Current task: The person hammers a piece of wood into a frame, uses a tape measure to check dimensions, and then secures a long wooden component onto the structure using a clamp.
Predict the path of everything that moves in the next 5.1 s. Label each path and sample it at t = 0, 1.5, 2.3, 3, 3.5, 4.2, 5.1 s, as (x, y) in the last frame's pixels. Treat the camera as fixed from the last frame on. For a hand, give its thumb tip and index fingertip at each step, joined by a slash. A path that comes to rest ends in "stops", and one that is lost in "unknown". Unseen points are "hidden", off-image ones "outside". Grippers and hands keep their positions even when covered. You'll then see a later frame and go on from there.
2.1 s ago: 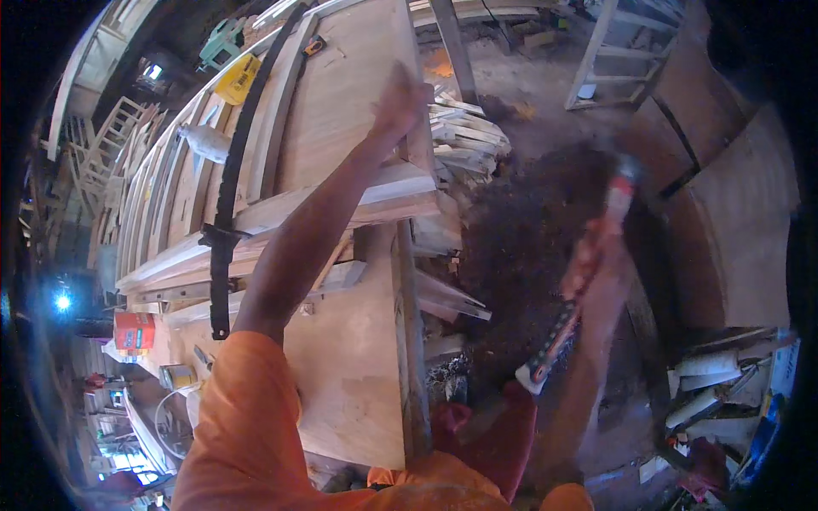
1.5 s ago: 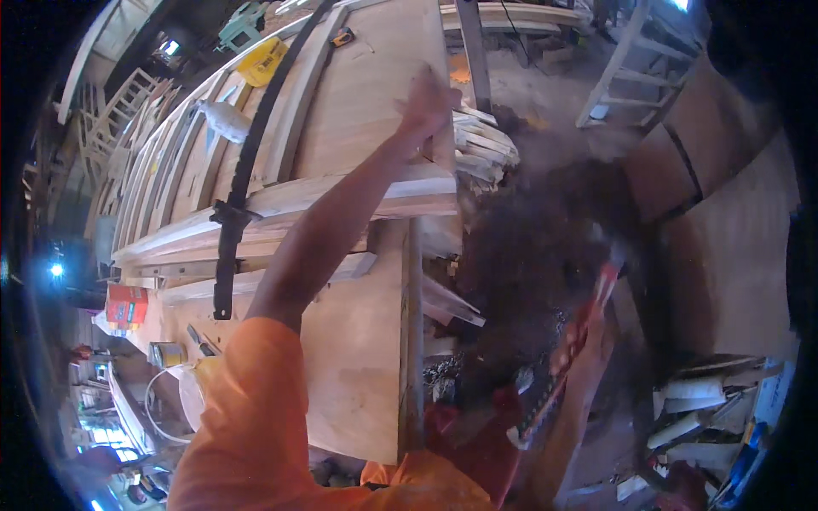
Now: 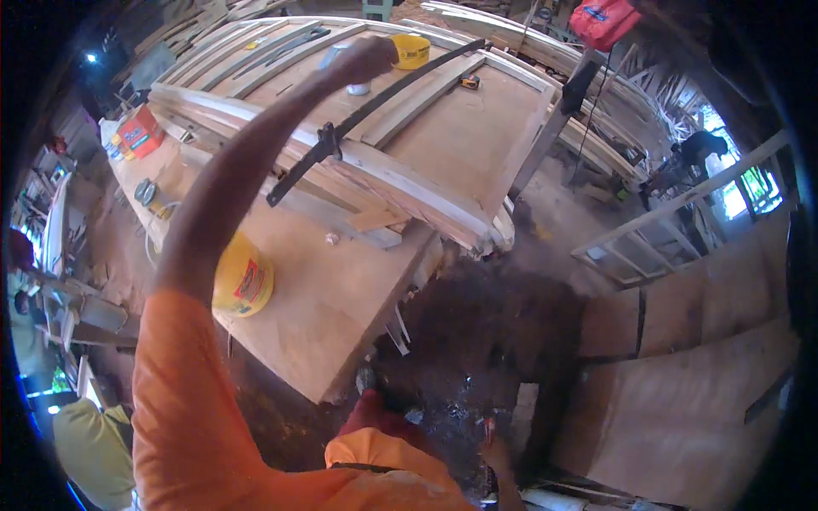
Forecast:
claw hammer with red and black handle: (488, 437) (500, 424) (497, 321) (498, 296) (488, 298) (484, 293) (498, 303)
left hand: (390, 62)/(395, 59) (486, 178)/(485, 180) (475, 228)/(474, 228) (480, 225)/(482, 226) (479, 231)/(480, 226) (483, 223)/(489, 221) (472, 212)/(464, 208)
right hand: (478, 441)/(481, 444) (497, 432)/(503, 431) (509, 340)/(524, 330) (512, 314)/(520, 300) (508, 312)/(512, 299) (507, 308)/(501, 289) (517, 319)/(513, 295)

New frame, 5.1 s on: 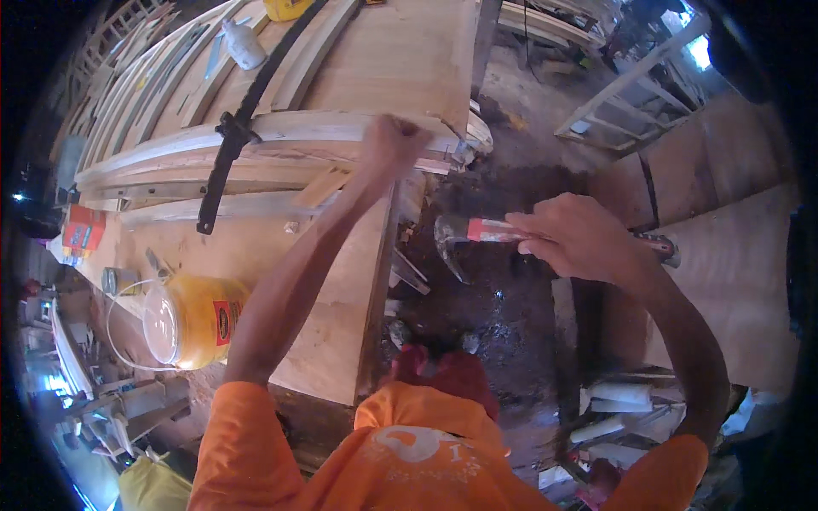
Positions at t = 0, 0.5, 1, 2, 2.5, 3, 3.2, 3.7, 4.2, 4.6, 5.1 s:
claw hammer with red and black handle: (501, 231) (488, 228) (492, 210) (483, 212) (480, 243) (489, 240) (504, 241) (509, 201) (507, 234) (499, 195) (500, 244)
left hand: (431, 131)/(420, 131) (479, 99)/(473, 58) (482, 102)/(480, 63) stops
right hand: (530, 244)/(515, 216) (515, 247)/(503, 216) (521, 229)/(508, 200) (516, 243)/(502, 221) (510, 253)/(489, 230) (525, 264)/(510, 234) (508, 258)/(513, 231) (512, 230)/(535, 211) (508, 243)/(528, 220) (504, 215)/(531, 197) (509, 257)/(531, 235)

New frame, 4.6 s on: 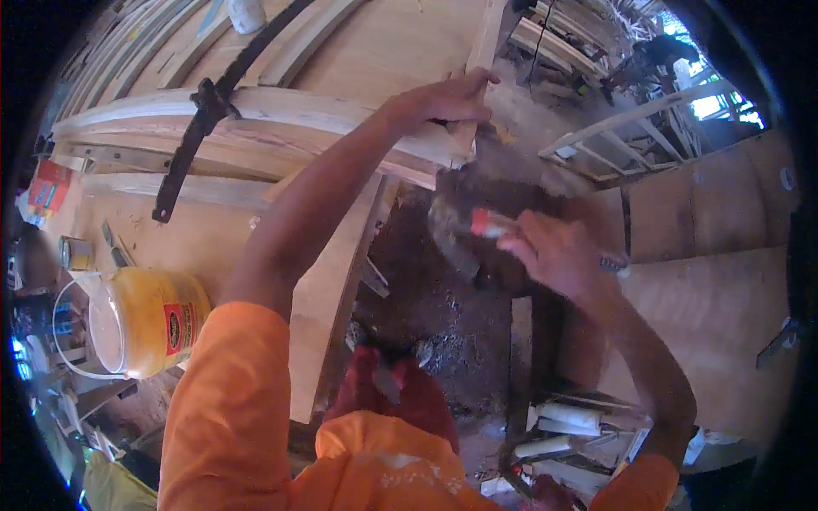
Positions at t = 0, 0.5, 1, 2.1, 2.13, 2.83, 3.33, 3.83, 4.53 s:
claw hammer with red and black handle: (496, 226) (487, 279) (509, 218) (497, 262) (496, 253) (488, 255) (498, 241) (506, 221) (544, 198)
right hand: (498, 249)/(529, 234) (496, 294)/(521, 274) (524, 237)/(537, 219) (526, 273)/(530, 255) (525, 269)/(526, 248) (506, 272)/(505, 242) (522, 246)/(519, 233) (533, 239)/(526, 219) (537, 213)/(532, 221)

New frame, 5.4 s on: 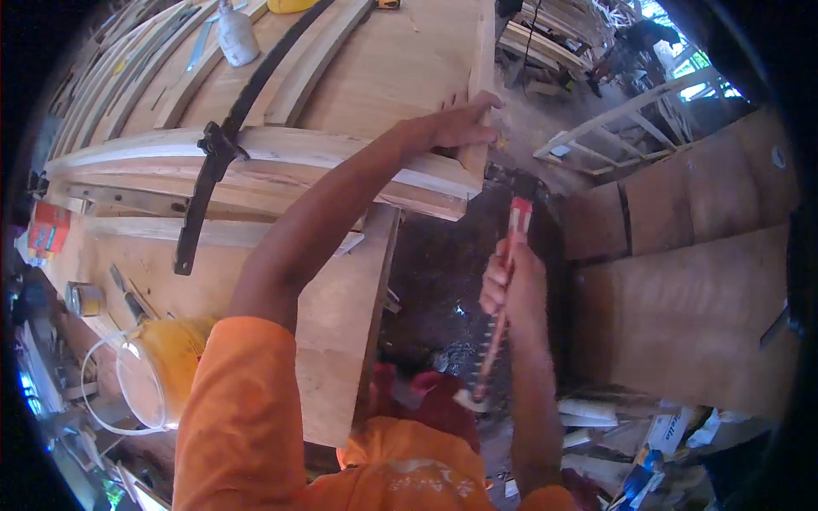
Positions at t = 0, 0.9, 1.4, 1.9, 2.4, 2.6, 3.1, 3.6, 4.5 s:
claw hammer with red and black handle: (518, 233) (526, 262) (512, 285) (513, 253) (511, 292) (512, 295) (515, 276) (514, 319) (541, 250)
left hand: (496, 137)/(497, 106) (495, 134)/(495, 101) (494, 137)/(493, 101) (493, 136)/(494, 103) (493, 135)/(493, 101) (492, 139)/(493, 103) (494, 136)/(493, 105) (491, 134)/(491, 101) (510, 129)/(507, 96)
right hand: (521, 225)/(499, 246) (552, 272)/(533, 243) (541, 279)/(520, 258) (540, 268)/(519, 244) (538, 301)/(508, 278) (543, 298)/(517, 277) (543, 288)/(519, 261) (540, 314)/(514, 292) (537, 261)/(529, 269)

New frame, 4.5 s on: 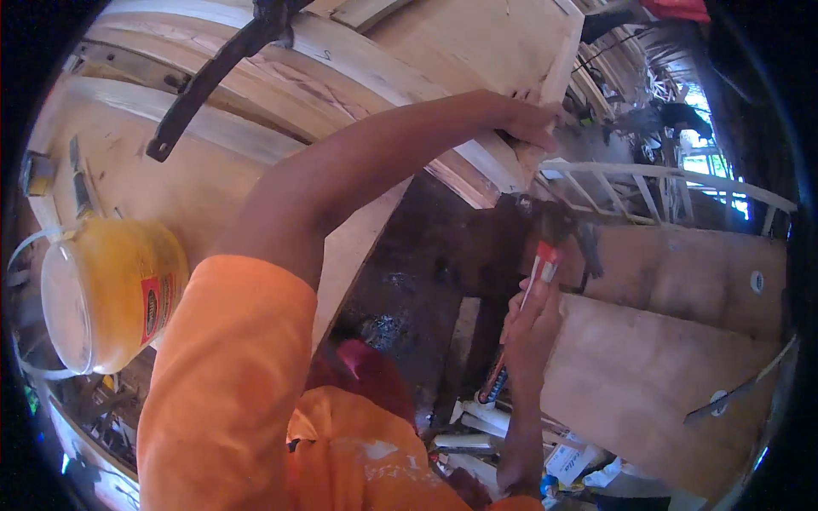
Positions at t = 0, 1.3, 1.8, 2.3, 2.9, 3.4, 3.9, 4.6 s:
claw hammer with red and black handle: (543, 271) (521, 270) (512, 282) (524, 305) (521, 260) (522, 288) (513, 273) (505, 274)
left hand: (551, 146)/(559, 115) (536, 145)/(547, 112) (534, 143)/(545, 114) (538, 146)/(546, 117) (544, 150)/(555, 119) (542, 149)/(555, 118) (534, 141)/(546, 113) (533, 139)/(546, 113)
right hand: (538, 280)/(524, 282) (533, 296)/(527, 258) (519, 317)/(504, 285) (532, 312)/(525, 292) (515, 278)/(521, 270) (524, 302)/(530, 279) (522, 287)/(519, 260) (515, 291)/(510, 266)

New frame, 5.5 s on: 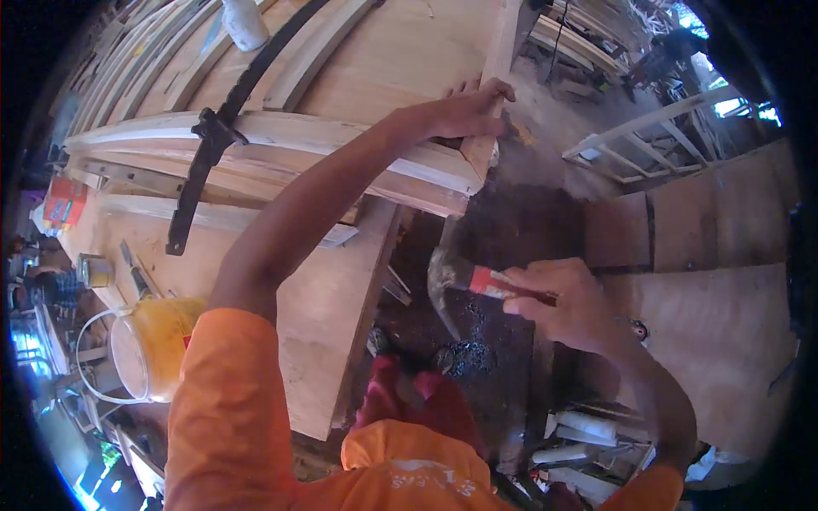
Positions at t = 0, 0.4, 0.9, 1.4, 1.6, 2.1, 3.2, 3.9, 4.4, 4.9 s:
claw hammer with red and black handle: (500, 286) (484, 295) (500, 280) (534, 182) (578, 200) (506, 263) (483, 298) (471, 323) (519, 382) (516, 453)
left hand: (505, 129)/(506, 93) (504, 130)/(507, 94) (506, 126)/(508, 92) (506, 122)/(511, 94) (509, 129)/(510, 95) (500, 126)/(505, 95) (506, 122)/(505, 93) (504, 121)/(503, 96) (502, 111)/(503, 88) (449, 104)/(440, 66)
right hand: (513, 306)/(508, 281) (496, 315)/(491, 293) (511, 296)/(508, 275) (543, 203)/(545, 194) (569, 223)/(569, 217) (514, 290)/(508, 261) (497, 301)/(483, 271) (496, 320)/(487, 289) (514, 379)/(514, 376) (516, 406)/(515, 407)

